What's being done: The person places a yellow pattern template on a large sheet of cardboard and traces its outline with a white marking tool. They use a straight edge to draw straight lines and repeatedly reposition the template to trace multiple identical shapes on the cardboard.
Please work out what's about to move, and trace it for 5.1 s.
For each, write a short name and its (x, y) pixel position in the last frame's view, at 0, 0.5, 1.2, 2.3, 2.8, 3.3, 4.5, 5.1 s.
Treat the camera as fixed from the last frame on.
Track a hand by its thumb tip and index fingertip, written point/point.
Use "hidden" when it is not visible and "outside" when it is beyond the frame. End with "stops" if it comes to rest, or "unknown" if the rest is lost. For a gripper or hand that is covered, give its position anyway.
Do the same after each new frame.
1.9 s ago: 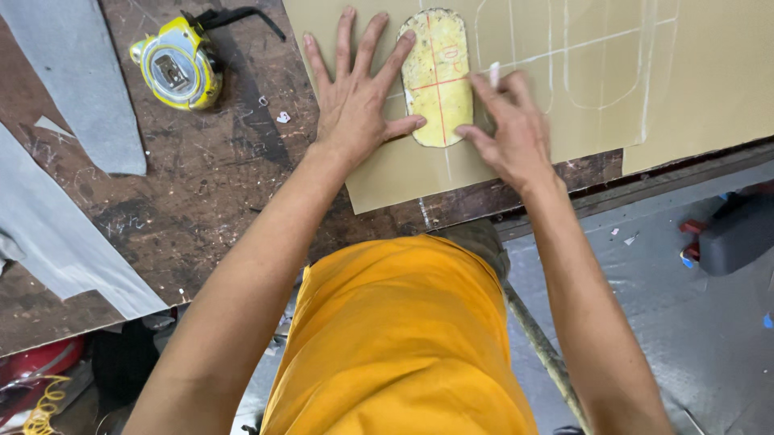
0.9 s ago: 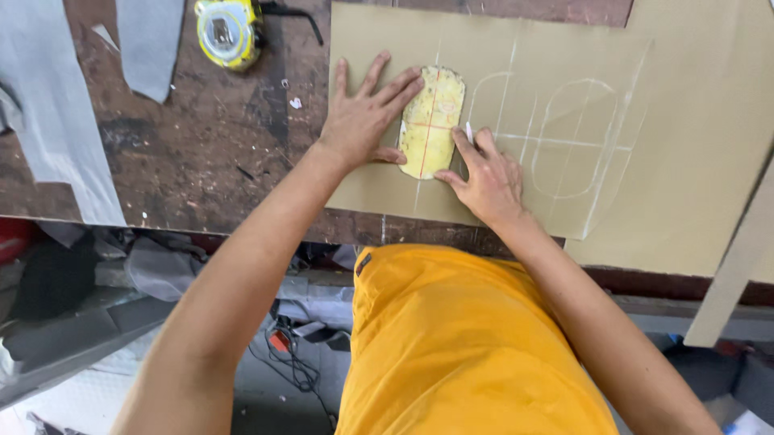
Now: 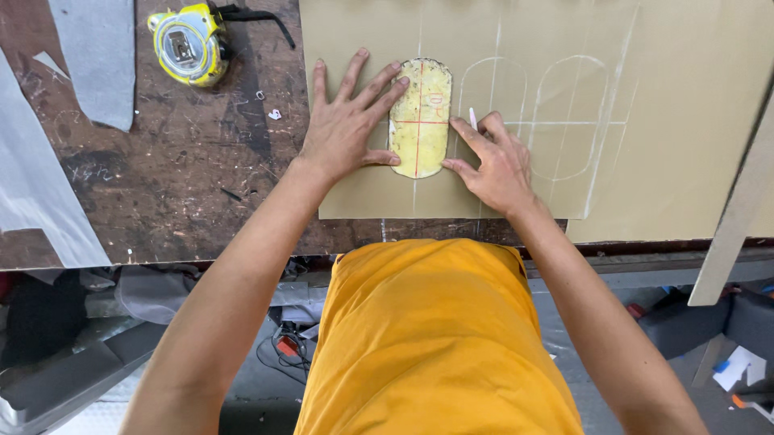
left hand: (393, 172)/(405, 79) (396, 172)/(405, 81) (395, 172)/(405, 82) (395, 174)/(406, 84) (395, 172)/(405, 81) (398, 174)/(403, 81) (409, 171)/(418, 87) (409, 147)/(438, 82)

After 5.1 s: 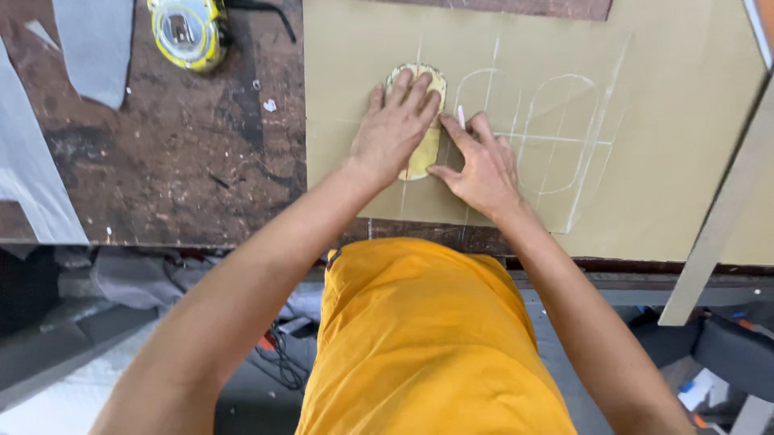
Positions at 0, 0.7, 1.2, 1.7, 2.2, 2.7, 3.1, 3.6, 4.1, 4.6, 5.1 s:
yellow oval pattern template: (416, 122) (419, 146) (422, 147) (423, 146) (429, 143) stops
white chalk stick: (461, 117) (433, 85) (428, 91) (451, 100) (466, 120) (469, 112) (463, 123) (466, 121) (480, 141) (468, 139) (461, 154)
left hand: (401, 154)/(432, 92) (416, 165)/(434, 120) (416, 171)/(437, 120) (413, 173)/(439, 115) (409, 184)/(446, 114) (410, 184)/(450, 110) (411, 182)/(451, 110) (410, 181)/(453, 108) (418, 178)/(454, 109) (420, 185)/(453, 120) (420, 181)/(452, 120)
right hand: (432, 175)/(445, 120) (439, 87)/(435, 76) (439, 91)/(431, 85) (460, 100)/(455, 94) (474, 121)/(469, 113) (472, 113)/(471, 105) (470, 127)/(470, 120) (473, 126)/(471, 119) (487, 142)/(484, 136) (474, 145)/(470, 136) (469, 158)/(466, 150)

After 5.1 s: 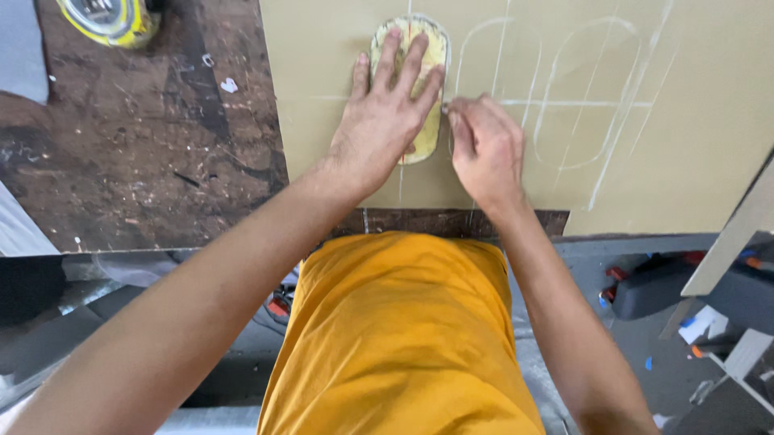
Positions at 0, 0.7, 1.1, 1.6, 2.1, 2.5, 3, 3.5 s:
yellow oval pattern template: (408, 91) (400, 90) (407, 79) (422, 75) (423, 71) (418, 69) (424, 76) (428, 83)
white chalk stick: (447, 110) (463, 112) (449, 126) (475, 112) (459, 102) (447, 121) (447, 136) (432, 155)
left hand: (403, 142)/(437, 63) (398, 148)/(431, 63) (401, 147)/(441, 74) (397, 135)/(449, 95) (400, 130)/(447, 104) (407, 123)/(455, 104) (408, 117)/(448, 113) (407, 116)/(446, 114)
right hand: (458, 115)/(453, 105) (468, 118)/(462, 101) (422, 149)/(438, 116) (474, 128)/(477, 95) (462, 111)/(464, 100) (454, 132)/(453, 118) (449, 147)/(451, 137) (430, 159)/(434, 151)

